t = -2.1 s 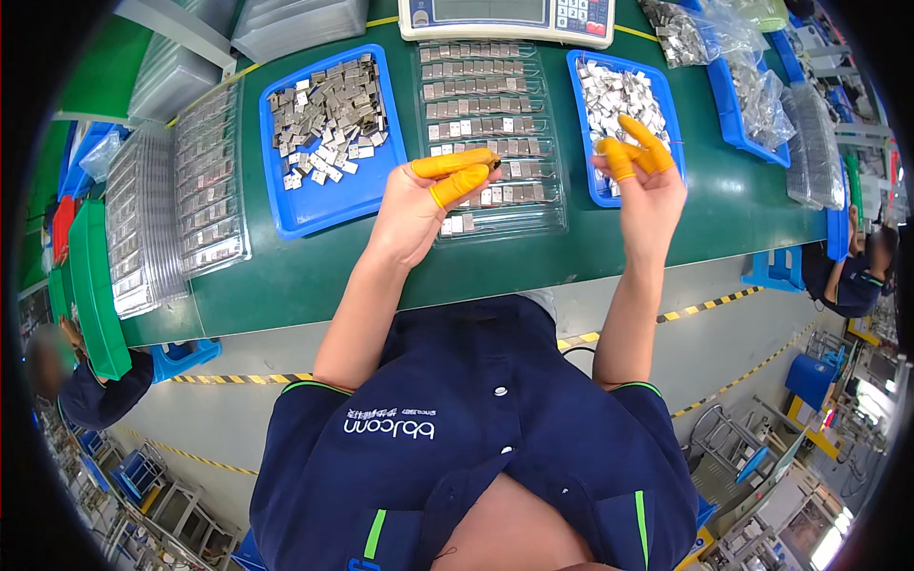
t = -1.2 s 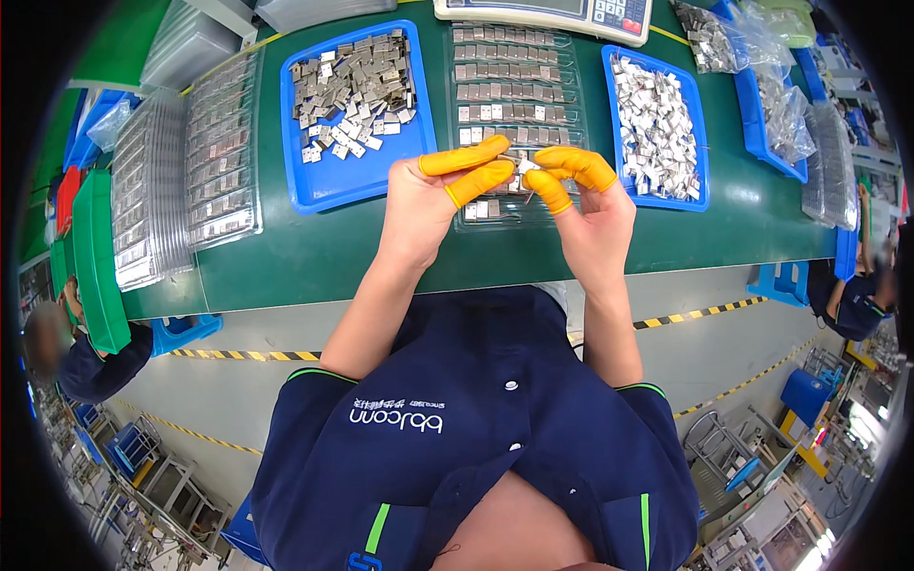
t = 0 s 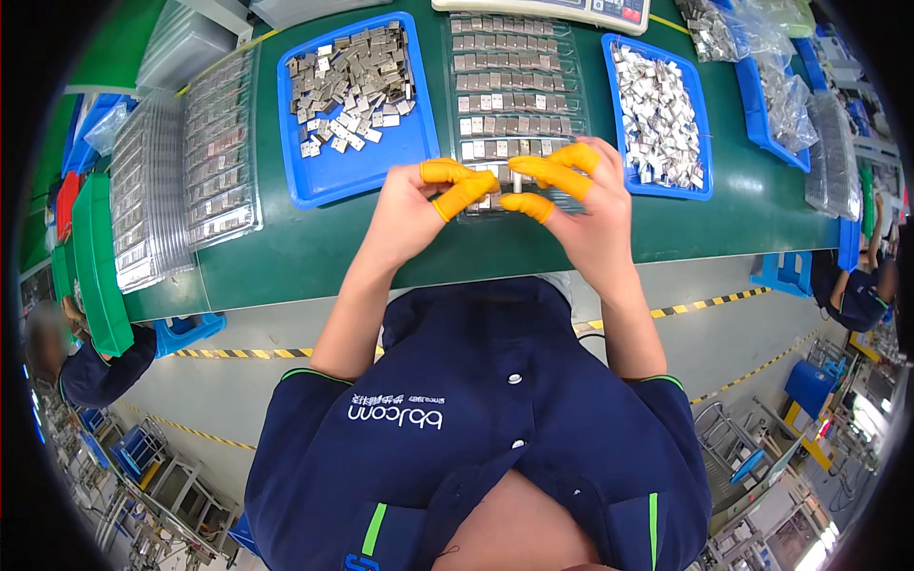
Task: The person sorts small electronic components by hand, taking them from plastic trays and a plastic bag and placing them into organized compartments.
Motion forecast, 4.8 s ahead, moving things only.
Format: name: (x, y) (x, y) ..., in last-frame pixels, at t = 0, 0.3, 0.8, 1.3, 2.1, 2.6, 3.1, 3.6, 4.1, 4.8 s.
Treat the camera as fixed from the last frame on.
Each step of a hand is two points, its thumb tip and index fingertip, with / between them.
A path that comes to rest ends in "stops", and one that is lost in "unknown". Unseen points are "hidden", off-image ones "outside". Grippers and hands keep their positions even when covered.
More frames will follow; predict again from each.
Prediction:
small metal connector shell: (516, 181) (493, 180) (511, 202) stops
small metal connector shell: hidden hidden hidden hidden hidden (446, 134) (486, 119) (480, 121) (508, 128) (521, 170)
white connector insert with wire: hidden hidden hidden hidden hidden (550, 111) (575, 121) (593, 134) (524, 129) (533, 177)
left hand: (486, 193)/(489, 168) (486, 199)/(490, 188) (439, 200)/(451, 199) (373, 195)/(375, 183) (374, 143)/(366, 128) (427, 131)/(436, 126) (476, 131)/(476, 109) (476, 125)/(476, 108) (487, 129)/(494, 115) (512, 172)/(504, 144)
right hand: (524, 196)/(530, 162) (499, 206)/(498, 178) (538, 205)/(538, 191) (587, 176)/(590, 152) (668, 142)/(672, 121) (558, 130)/(555, 106) (568, 132)/(578, 107) (592, 144)/(599, 122) (545, 148)/(546, 119) (539, 188)/(543, 155)

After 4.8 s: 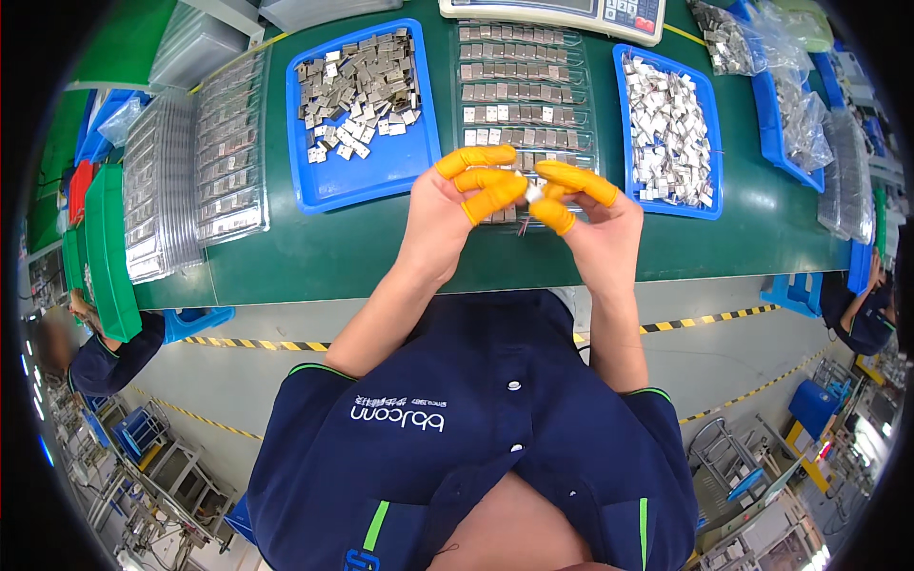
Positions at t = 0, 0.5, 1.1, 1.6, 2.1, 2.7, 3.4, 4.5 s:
small metal connector shell: (523, 183) (540, 228) (524, 205) stops
white connector insert with wire: hidden hidden hidden hidden hidden hidden (687, 158) (559, 152)
left hand: (512, 186)/(506, 156) (530, 228)/(531, 194) (512, 206)/(523, 201) (467, 195)/(470, 180) (509, 243)/(515, 218) (355, 152)/(343, 124) (361, 135)/(348, 123) (526, 167)/(527, 140)
right hand: (539, 202)/(545, 169) (527, 257)/(538, 217) (549, 221)/(549, 205) (552, 222)/(548, 211) (558, 227)/(559, 211) (652, 175)/(663, 153) (678, 169)/(683, 157) (562, 168)/(573, 149)

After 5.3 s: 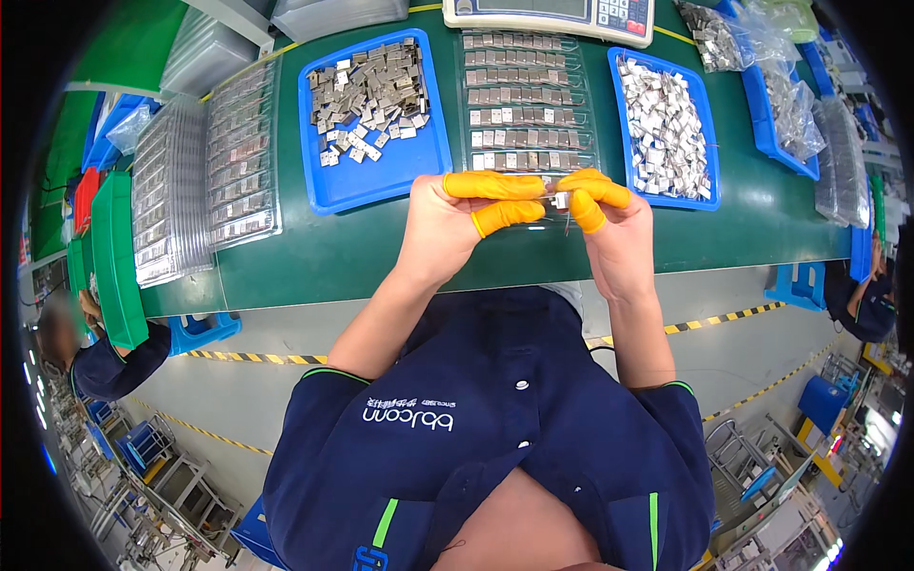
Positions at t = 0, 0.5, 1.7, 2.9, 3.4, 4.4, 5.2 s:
small metal connector shell: (548, 194) (550, 224) (514, 193) (502, 189) (517, 198) (540, 211) (538, 209)
white connector insert with wire: (561, 201) (565, 229) hidden hidden hidden hidden hidden
left hand: (527, 211)/(533, 184) (525, 232)/(532, 204) (485, 187)/(487, 196) (459, 188)/(463, 183) (468, 191)/(471, 190) (426, 172)/(420, 144) (409, 183)/(407, 159)
right hand: (566, 208)/(562, 184) (576, 227)/(558, 200) (540, 212)/(549, 192) (514, 206)/(523, 178) (497, 208)/(498, 186) (562, 227)/(560, 214) (607, 209)/(616, 186)

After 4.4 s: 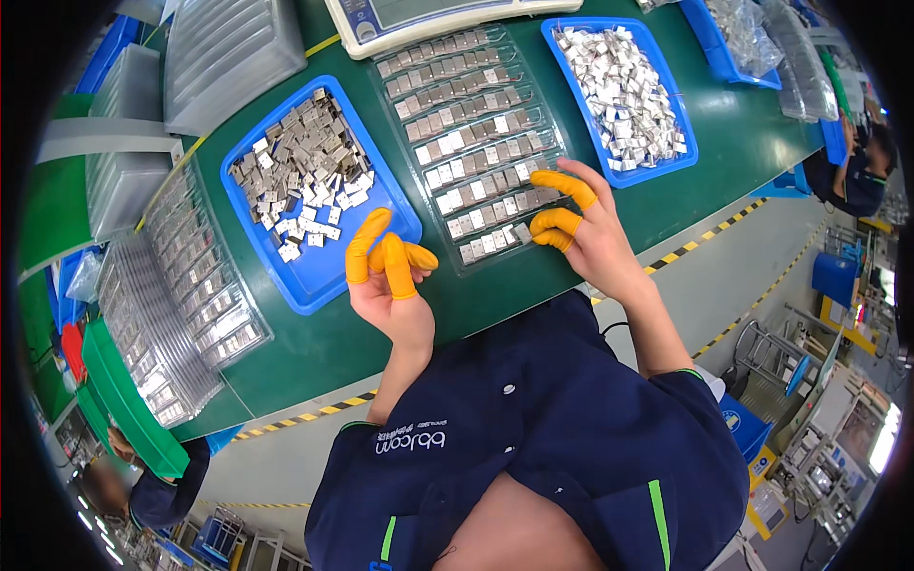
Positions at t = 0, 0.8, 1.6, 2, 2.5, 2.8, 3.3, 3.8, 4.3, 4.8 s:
small metal connector shell: hidden hidden hidden hidden (469, 224) (443, 215) (483, 221) (489, 219) (495, 231) (499, 252)
white connector insert with wire: hidden hidden hidden (674, 132) (532, 191) (502, 210) (495, 220) (501, 217) (507, 230) hidden
left hand: (394, 241)/(376, 210) (382, 260)/(369, 235) (350, 222)/(334, 208) (354, 205)/(341, 194) (458, 236)/(450, 211) (447, 230)/(436, 208) (476, 246)/(470, 217) (480, 243)/(473, 216) (484, 241)/(477, 218) (488, 265)/(485, 242)
right hand: (548, 235)/(544, 225) (588, 203)/(593, 179) (655, 144)/(661, 126) (669, 137)/(678, 121) (534, 207)/(528, 178) (513, 221)/(510, 194) (516, 232)/(506, 205) (525, 226)/(518, 200) (522, 236)/(512, 210) (510, 254)/(500, 235)

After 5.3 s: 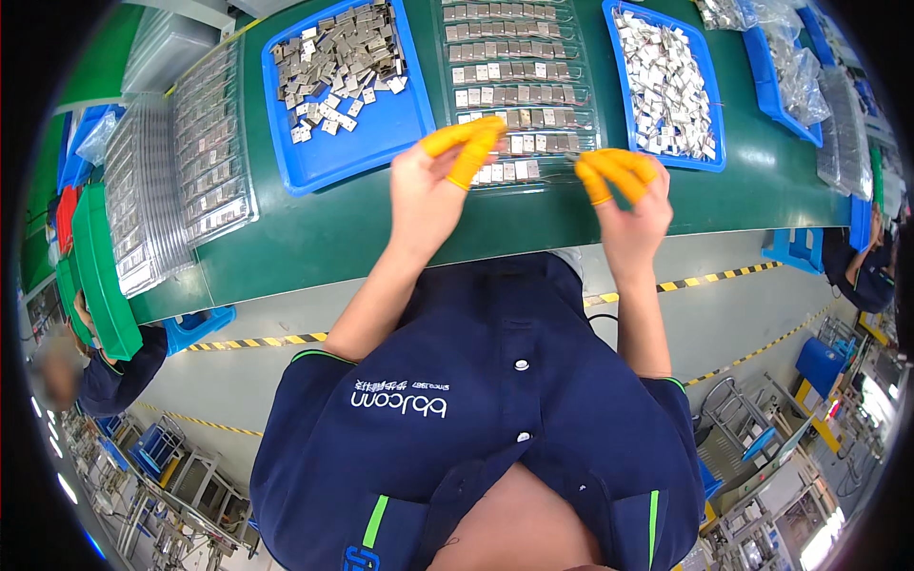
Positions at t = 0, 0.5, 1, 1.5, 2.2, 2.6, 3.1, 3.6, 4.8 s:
small metal connector shell: (581, 161) (545, 168) stops
small metal connector shell: hidden hidden hidden hidden (503, 117) (514, 126) (529, 162) (537, 178) (527, 164)
white connector insert with wire: hidden hidden hidden (684, 144) (591, 116) (533, 128) (544, 168) hidden hidden
left hand: (494, 145)/(496, 122) (374, 139)/(368, 120) (372, 107)/(351, 92) (383, 111)/(366, 95) (490, 129)/(490, 105) (506, 141)/(502, 116) (515, 171)/(518, 149) (527, 186)/(535, 161) (521, 174)/(534, 171)
right hand: (588, 175)/(595, 159) (585, 176)/(592, 156) (674, 139)/(682, 125) (685, 152)/(689, 136) (602, 125)/(603, 103) (541, 134)/(546, 114) (549, 177)/(549, 153) (546, 200)/(544, 177) (554, 183)/(561, 163)

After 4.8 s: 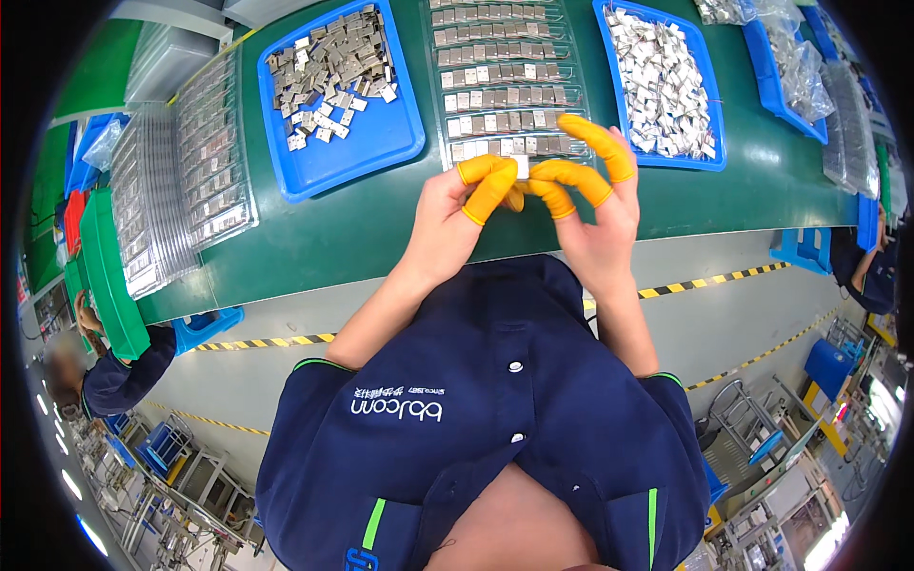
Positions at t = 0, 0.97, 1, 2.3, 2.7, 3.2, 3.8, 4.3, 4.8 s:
small metal connector shell: (518, 167) (546, 172) stops
small metal connector shell: hidden hidden hidden (473, 123) (495, 137) (507, 143) (513, 182) (506, 166) (525, 168)
white connector insert with wire: hidden hidden hidden (496, 125) (513, 135) (521, 147) (529, 190) hidden hidden
left hand: (507, 178)/(521, 175) (369, 156)/(356, 146) (371, 155)/(358, 144) (474, 143)/(468, 108) (479, 154)/(476, 130) (486, 162)/(484, 139) (490, 192)/(495, 164) (500, 190)/(500, 160) (514, 173)/(511, 165)
right hand: (542, 187)/(547, 167) (652, 135)/(659, 115) (650, 135)/(657, 115) (512, 140)/(512, 112) (530, 147)/(531, 120) (538, 161)/(540, 132) (525, 204)/(515, 166) (517, 183)/(516, 151) (544, 183)/(554, 149)

